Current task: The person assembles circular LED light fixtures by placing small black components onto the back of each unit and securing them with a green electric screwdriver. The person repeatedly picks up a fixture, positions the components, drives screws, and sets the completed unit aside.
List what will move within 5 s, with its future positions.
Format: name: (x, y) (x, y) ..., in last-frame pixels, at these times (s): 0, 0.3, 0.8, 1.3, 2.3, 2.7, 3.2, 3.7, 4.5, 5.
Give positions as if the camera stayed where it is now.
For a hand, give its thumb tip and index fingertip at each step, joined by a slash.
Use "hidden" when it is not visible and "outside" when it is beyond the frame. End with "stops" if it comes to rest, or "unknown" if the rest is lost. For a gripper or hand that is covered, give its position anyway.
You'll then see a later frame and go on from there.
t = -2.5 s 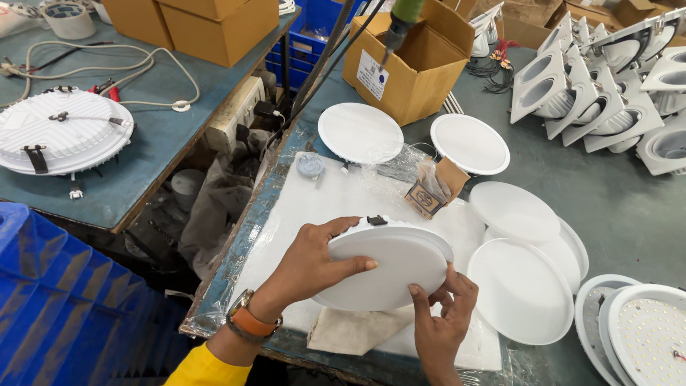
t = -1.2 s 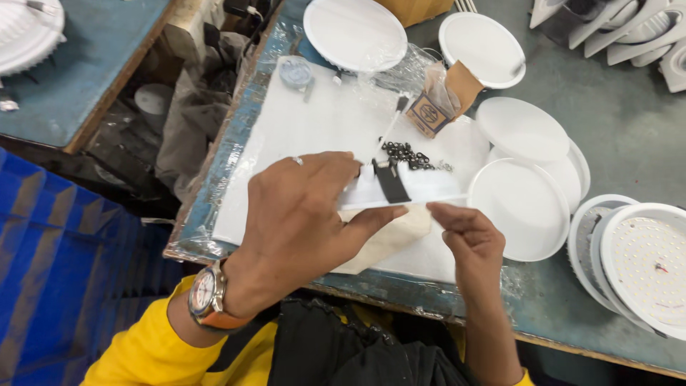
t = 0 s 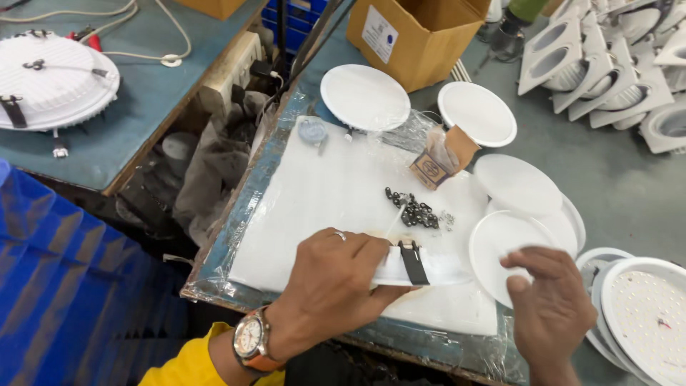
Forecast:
round white LED light fixture: (402, 266) (400, 287) (396, 293) (373, 288) (389, 294) (401, 290) (405, 290) (406, 289) (402, 279) (404, 271)
green electric screwdriver: (521, 15) (521, 15) (521, 15) (521, 15) (521, 15) (521, 15) (521, 15) (521, 15) (521, 15) (561, 9)
small silver screw: hidden hidden hidden hidden hidden hidden hidden (415, 299) (402, 284) (402, 284)
left hand: (414, 289)/(381, 257) (413, 301)/(403, 232) (400, 327)/(411, 245) (379, 319)/(387, 242) (385, 334)/(413, 258) (402, 324)/(428, 252) (409, 323)/(432, 252) (417, 317)/(433, 245) (418, 309)/(428, 235) (423, 299)/(425, 220)
right hand: (489, 276)/(497, 261) (416, 302)/(425, 267) (433, 244)/(424, 276) (397, 316)/(409, 285) (448, 231)/(451, 229) (455, 227)/(457, 229) (471, 299)/(463, 292) (433, 308)/(426, 300) (662, 68)/(625, 48) outside

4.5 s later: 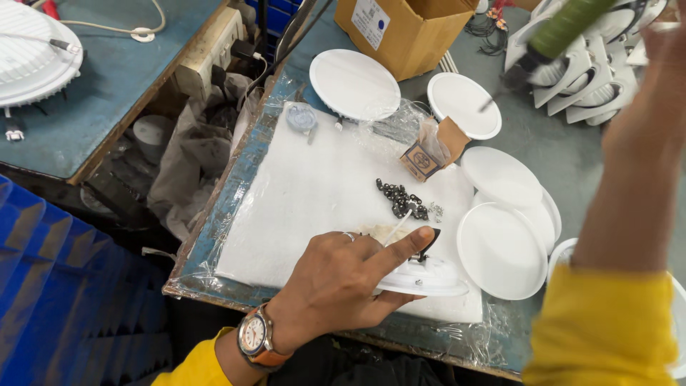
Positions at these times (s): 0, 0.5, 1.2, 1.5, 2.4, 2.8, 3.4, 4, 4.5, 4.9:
round white LED light fixture: (399, 270) (401, 262) (402, 267) (400, 268) (399, 269) (369, 214) (370, 290) (364, 321) (380, 310) (391, 306)
green electric screwdriver: (563, 30) (564, 4) (587, 261) (578, 261) (614, 226) (629, 88) stops
left hand: (413, 299)/(425, 226) (418, 290)/(423, 212) (418, 295)/(431, 219) (421, 293)/(431, 217) (436, 302)/(446, 229) (346, 230)/(323, 184) (365, 315)/(359, 260) (383, 341)/(395, 313) (400, 364)/(417, 281) (408, 344)/(436, 267)
right hand: (652, 67)/(619, 46) outside outside outside outside (501, 233)/(515, 195) (382, 320)/(397, 287) (414, 307)/(420, 346) (422, 233)/(420, 230) (473, 285)/(465, 283)

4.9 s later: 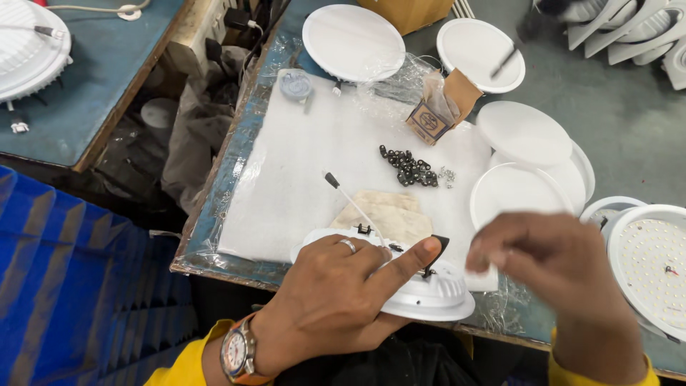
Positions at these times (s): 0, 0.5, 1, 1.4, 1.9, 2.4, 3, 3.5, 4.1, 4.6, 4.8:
round white LED light fixture: (388, 277) (396, 272) (395, 266) (399, 267) (398, 265) (398, 267) (394, 265) (392, 263) (364, 293) (350, 245) (369, 238)
green electric screwdriver: (549, 11) (549, 11) (549, 11) (549, 11) (655, 138) (608, 272) (597, 287) (604, 297) (612, 208) (600, 183) (621, 165)
left hand: (408, 314)/(433, 234) (420, 302)/(436, 215) (421, 297)/(436, 208) (422, 297)/(437, 212) (418, 294)/(438, 211) (420, 298)/(440, 212) (428, 296)/(444, 211) (436, 295)/(448, 212) (353, 317)/(397, 263) (345, 291)/(340, 290) (319, 234)/(353, 226)
right hand: (482, 252)/(473, 250) (446, 281)/(430, 277) (448, 282)/(437, 259) outside outside outside outside outside outside/(647, 200) (662, 159)/(599, 144) outside/(613, 132)

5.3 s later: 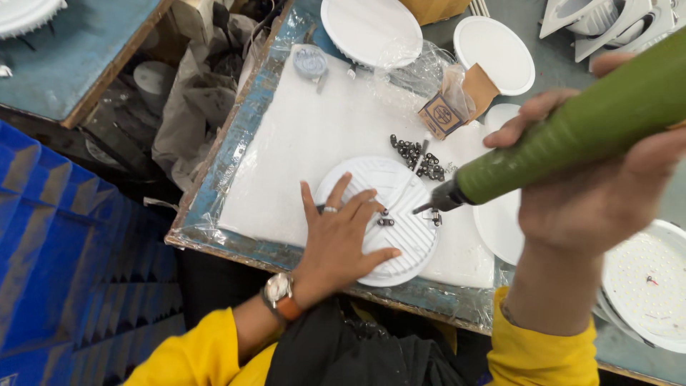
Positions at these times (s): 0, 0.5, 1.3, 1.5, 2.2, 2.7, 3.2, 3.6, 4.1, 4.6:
green electric screwdriver: (579, 131) (548, 155) (541, 161) (555, 168) (556, 165) (578, 140) hidden hidden hidden hidden
small black cable clamp: (386, 222) (376, 210) (373, 206) (374, 206) (377, 209) (384, 212) (364, 190) (357, 191) (354, 184) (351, 175)
left hand: (395, 257)/(379, 213) (385, 246)/(380, 217) (392, 243)/(386, 218) (391, 243)/(385, 220) (389, 240)/(382, 220) (383, 221)/(379, 217) (367, 201)/(361, 199) (369, 207)/(367, 199) stops
right hand: outside/(582, 124) (641, 195)/(510, 144) (618, 206)/(505, 146) (636, 218)/(521, 147) (615, 204)/(508, 149) (655, 169)/(577, 111) (409, 207)/(411, 194) (394, 206)/(403, 204) (390, 206)/(401, 210) (392, 213)/(396, 211)

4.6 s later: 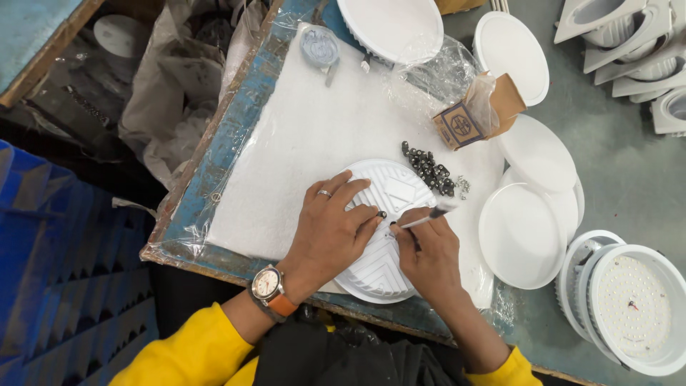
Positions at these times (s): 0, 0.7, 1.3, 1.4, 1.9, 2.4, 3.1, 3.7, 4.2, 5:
small black cable clamp: (382, 214) (376, 213) (380, 215) (382, 216) (386, 214) (389, 219) (385, 227) (382, 229) stops
left hand: (375, 222)/(373, 214) (370, 220)/(368, 213) (374, 223)/(372, 216) (376, 222)/(373, 215) (380, 221)/(376, 211) (382, 222)/(378, 214) (377, 233)/(373, 231) (374, 236)/(367, 235) (374, 236)/(371, 235) (371, 237)/(372, 239)
right hand: (395, 225)/(400, 224) (383, 256)/(388, 248) (391, 245)/(391, 232) (397, 243)/(393, 227) (403, 245)/(397, 219) (409, 259)/(385, 235) (402, 263)/(379, 245) (402, 266)/(379, 246) (403, 269)/(379, 246) (417, 226)/(397, 214)

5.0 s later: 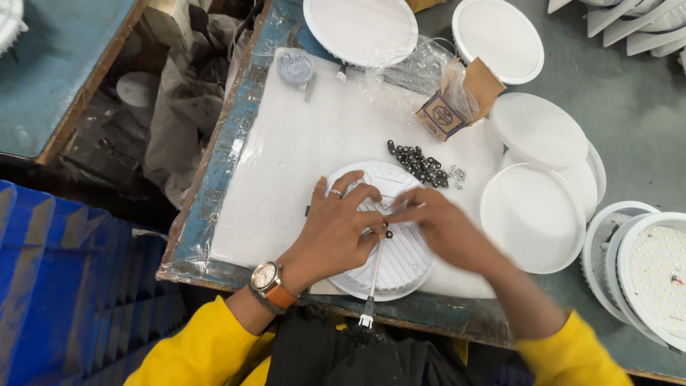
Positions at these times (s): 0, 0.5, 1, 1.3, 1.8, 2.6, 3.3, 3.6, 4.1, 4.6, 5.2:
green electric screwdriver: hidden hidden outside (585, 131) (568, 166) (558, 184) (542, 188) (538, 194) (551, 190) (549, 189) (529, 178)
left hand: (374, 237)/(374, 238) (379, 231)/(375, 230) (378, 227)/(375, 229) (379, 230)/(374, 232) (377, 230)/(375, 232) (376, 232)/(375, 234) (377, 233)/(377, 233) (378, 234)/(378, 232) (384, 253)/(377, 231) (388, 268)/(377, 226) (390, 270)/(376, 233)

